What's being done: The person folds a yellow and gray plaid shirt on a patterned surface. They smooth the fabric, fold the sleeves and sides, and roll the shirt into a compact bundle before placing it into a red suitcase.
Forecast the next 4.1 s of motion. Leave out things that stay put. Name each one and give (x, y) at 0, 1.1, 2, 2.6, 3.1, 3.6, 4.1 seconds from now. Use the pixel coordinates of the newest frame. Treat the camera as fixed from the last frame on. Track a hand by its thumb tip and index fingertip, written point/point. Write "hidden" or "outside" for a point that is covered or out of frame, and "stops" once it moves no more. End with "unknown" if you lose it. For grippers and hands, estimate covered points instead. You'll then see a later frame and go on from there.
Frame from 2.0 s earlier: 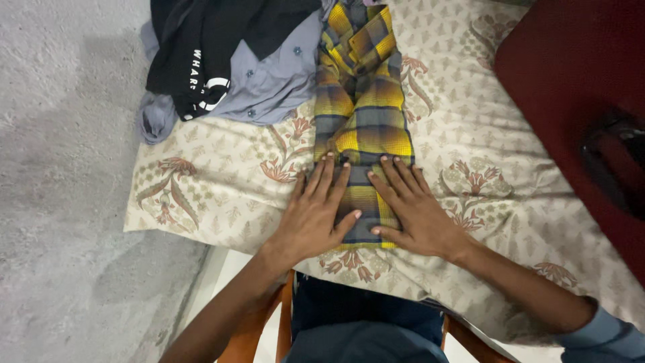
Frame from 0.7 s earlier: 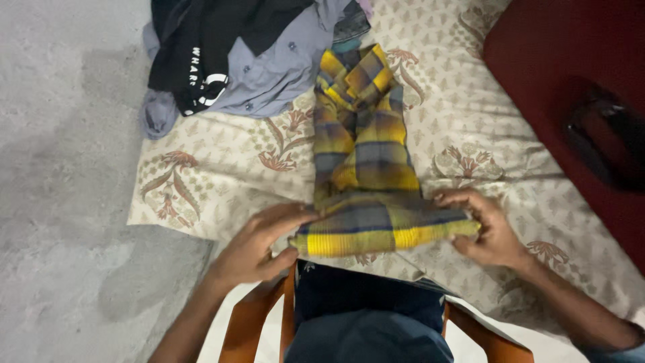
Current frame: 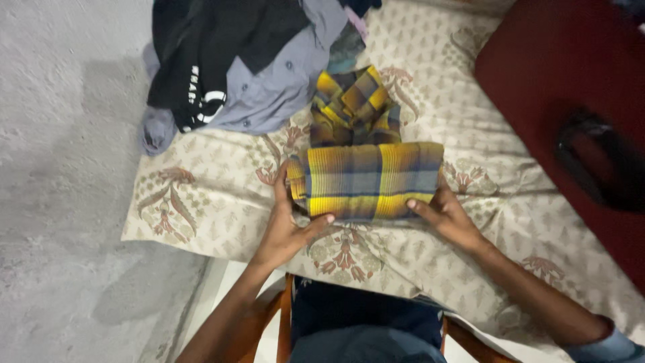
yellow and gray plaid shirt: (363, 161) (359, 175) (361, 171) (369, 183) (367, 186) stops
left hand: (328, 213)/(288, 161) (363, 220)/(354, 172) (322, 230)/(340, 188) (327, 167)/(309, 144) (343, 235)/(328, 173) (337, 219)/(359, 186) (359, 200)/(361, 158)
right hand: (410, 202)/(418, 170) (370, 237)/(379, 178) (420, 221)/(412, 193) (431, 162)/(426, 153) (403, 230)/(438, 174) (408, 227)/(390, 191) (381, 204)/(387, 154)

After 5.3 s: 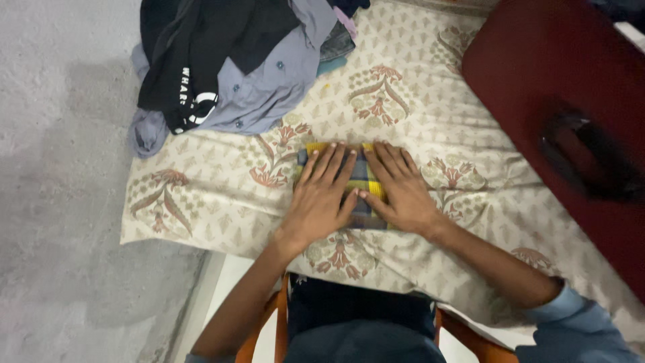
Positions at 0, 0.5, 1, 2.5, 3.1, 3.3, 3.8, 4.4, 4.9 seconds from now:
yellow and gray plaid shirt: (361, 185) (366, 181) (370, 151) (369, 183) (366, 190) (364, 191) (368, 190) (371, 194) (383, 187)
left hand: (355, 192)/(351, 152) (337, 230)/(345, 176) (330, 171)/(319, 115) (339, 188)/(316, 147) (371, 189)/(360, 147) (367, 198)/(357, 158) (333, 181)/(310, 135) (347, 213)/(311, 149) (363, 183)/(313, 133)
right hand: (360, 193)/(369, 147) (406, 232)/(397, 168) (413, 154)/(421, 126) (403, 179)/(423, 158) (369, 188)/(378, 149) (369, 196)/(377, 154) (408, 170)/(423, 154) (406, 204)/(429, 155) (416, 178)/(443, 151)

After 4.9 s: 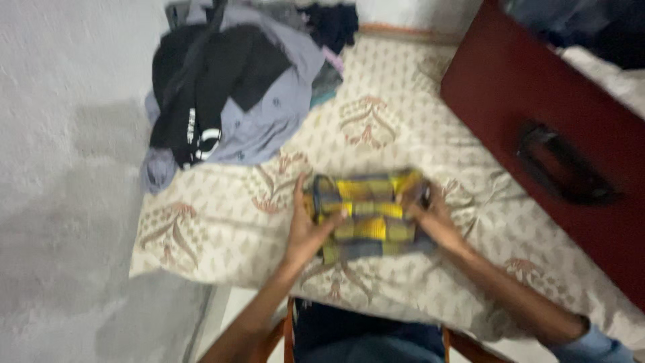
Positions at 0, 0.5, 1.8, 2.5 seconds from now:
yellow and gray plaid shirt: (367, 214) (444, 165) (644, 31) (626, 52)
left hand: (346, 211)/(298, 168) (417, 166)/(365, 101) (644, 1)/outside (618, 29)/outside
right hand: (396, 204)/(421, 177) (491, 168)/(549, 114) outside (644, 73)/outside

